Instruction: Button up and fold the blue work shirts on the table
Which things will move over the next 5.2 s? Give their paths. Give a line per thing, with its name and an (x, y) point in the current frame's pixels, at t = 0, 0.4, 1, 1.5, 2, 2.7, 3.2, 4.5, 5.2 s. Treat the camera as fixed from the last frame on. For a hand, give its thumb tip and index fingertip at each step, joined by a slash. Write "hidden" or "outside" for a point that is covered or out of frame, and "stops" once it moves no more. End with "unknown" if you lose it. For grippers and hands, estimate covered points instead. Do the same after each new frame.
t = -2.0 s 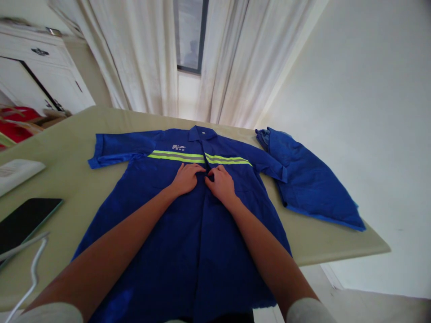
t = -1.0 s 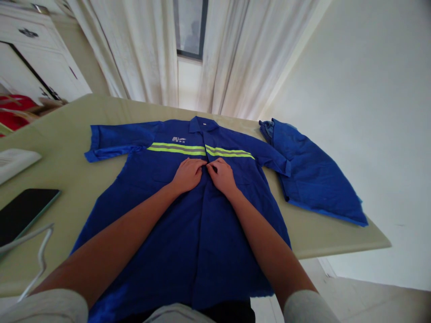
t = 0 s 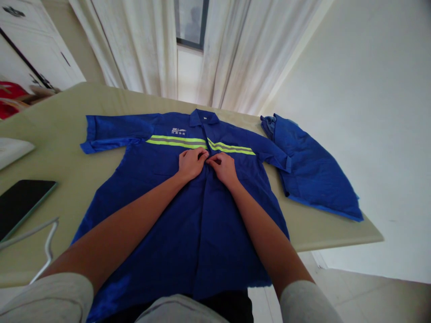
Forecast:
blue work shirt with reflective stripe: (204, 184) (202, 182) (195, 177) (197, 175) (198, 174) (197, 170) (195, 168) (190, 172) (199, 177)
left hand: (206, 154)/(208, 156) (203, 159)/(208, 155) (203, 155)/(201, 159) (203, 160)/(199, 166) (205, 155)/(201, 166) (205, 164)/(200, 168) (202, 171)/(202, 173) (209, 178)/(201, 185) (195, 175)/(197, 162)
right hand: (208, 160)/(208, 162) (205, 164)/(208, 159) (203, 167)/(207, 170) (200, 173)/(200, 174) (200, 169)/(204, 172) (200, 184)/(202, 182) (200, 194)/(200, 191) (193, 237)/(200, 208) (301, 195)/(295, 190)

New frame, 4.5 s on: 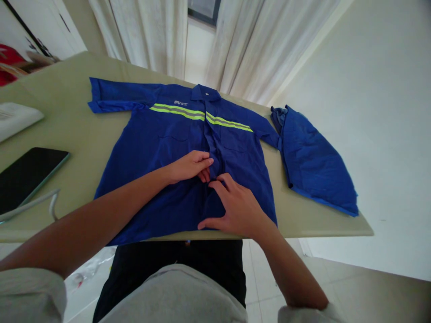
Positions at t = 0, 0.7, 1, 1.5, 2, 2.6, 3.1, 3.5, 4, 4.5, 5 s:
blue work shirt with reflective stripe: (200, 155) (207, 162) (206, 167) (205, 179) (205, 175) (206, 172) (205, 172) stops
left hand: (218, 163)/(210, 170) (203, 160)/(205, 148) (203, 167)/(206, 153) (205, 163)/(205, 163) (204, 155)/(206, 152) (204, 155)/(204, 153) (205, 152)/(207, 153) (204, 152)/(205, 153) (205, 152)/(205, 153) (206, 152)/(206, 153) (203, 151)/(203, 150)
right hand: (201, 216)/(208, 191) (307, 186)/(301, 182) (306, 189)/(294, 183) (223, 166)/(224, 162) (216, 153)/(211, 149) (213, 147)/(213, 150) (212, 149)/(209, 150) (212, 150)/(209, 151) (212, 153)/(208, 153) stops

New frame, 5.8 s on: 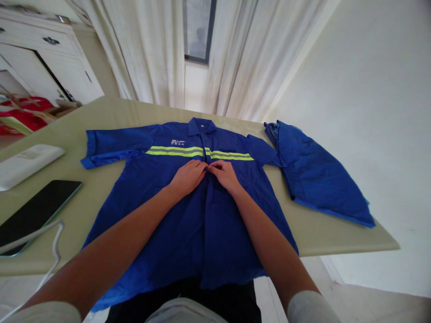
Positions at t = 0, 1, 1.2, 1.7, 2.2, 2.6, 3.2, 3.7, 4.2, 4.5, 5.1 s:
blue work shirt with reflective stripe: (204, 191) (203, 178) stops
left hand: (204, 171)/(206, 170) (202, 154)/(202, 155) (198, 166)/(202, 164) (199, 176)/(207, 179) (204, 182)/(206, 182) (204, 181)/(205, 182) (203, 178)/(204, 181) stops
right hand: (208, 168)/(208, 169) (204, 175)/(204, 173) (205, 178)/(207, 174) (205, 186)/(209, 181) (210, 179)/(210, 180) (209, 182)/(206, 180) stops

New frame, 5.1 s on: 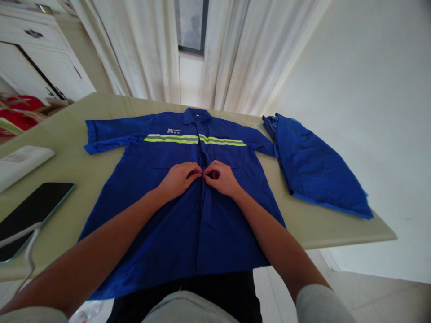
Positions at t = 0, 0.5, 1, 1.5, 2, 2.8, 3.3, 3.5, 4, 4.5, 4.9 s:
left hand: (200, 174)/(200, 176) (203, 174)/(202, 177) (201, 177)/(200, 177) (197, 178)/(198, 180) (198, 178)/(199, 180) (200, 177)/(198, 173) (197, 180)/(199, 179) (199, 180)/(198, 179) (202, 180)/(200, 180) (202, 179)/(200, 179) (204, 173)/(204, 167)
right hand: (204, 177)/(204, 176) (204, 178)/(204, 176) (204, 178)/(202, 177) (204, 176)/(202, 177) (205, 177)/(203, 178) (205, 178)/(203, 178) (202, 181)/(201, 181) (202, 177)/(203, 177) (207, 175)/(204, 177) (208, 174)/(203, 176) (208, 169)/(204, 171)

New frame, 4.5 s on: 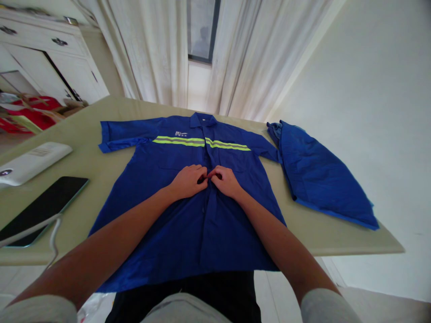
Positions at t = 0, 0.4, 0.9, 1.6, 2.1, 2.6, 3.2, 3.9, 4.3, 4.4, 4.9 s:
blue work shirt with reflective stripe: (206, 180) (206, 176) (204, 161) stops
left hand: (206, 181)/(205, 180) (209, 175)/(208, 169) (205, 160)/(207, 161) (205, 185)/(203, 184) (208, 184)/(207, 187) (207, 181)/(206, 184) (204, 185)/(209, 183) (207, 185)/(206, 185) (204, 187)/(202, 187) stops
right hand: (213, 177)/(207, 178) (213, 172)/(209, 173) (202, 187)/(204, 183) (213, 180)/(211, 182) (210, 183)/(209, 179) (210, 184)/(207, 181) (208, 183)/(207, 185) stops

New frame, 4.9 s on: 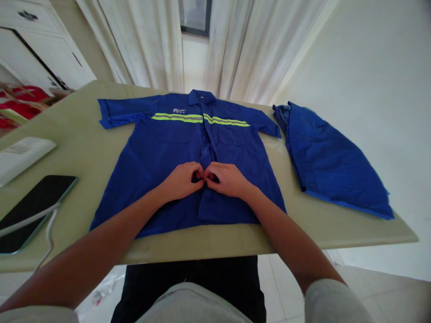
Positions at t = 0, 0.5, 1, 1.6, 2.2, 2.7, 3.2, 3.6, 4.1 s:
blue work shirt with reflective stripe: (203, 151) (204, 150) (204, 150) (203, 156) (203, 206) (200, 195) (195, 192) (197, 184) (199, 172)
left hand: (203, 181)/(202, 179) (203, 180)/(201, 176) (207, 178)/(205, 175) (202, 168)/(207, 160) (198, 211)/(207, 203) (212, 189)/(210, 171) (215, 164)/(207, 150) (215, 144)/(206, 133) (210, 131)/(208, 127)
right hand: (208, 179)/(206, 179) (205, 176)/(205, 176) (212, 169)/(209, 171) (208, 171)/(214, 163) (203, 280)/(202, 249) (200, 279)/(201, 248) (193, 257)/(199, 235) (192, 255)/(196, 211) (202, 181)/(205, 159)

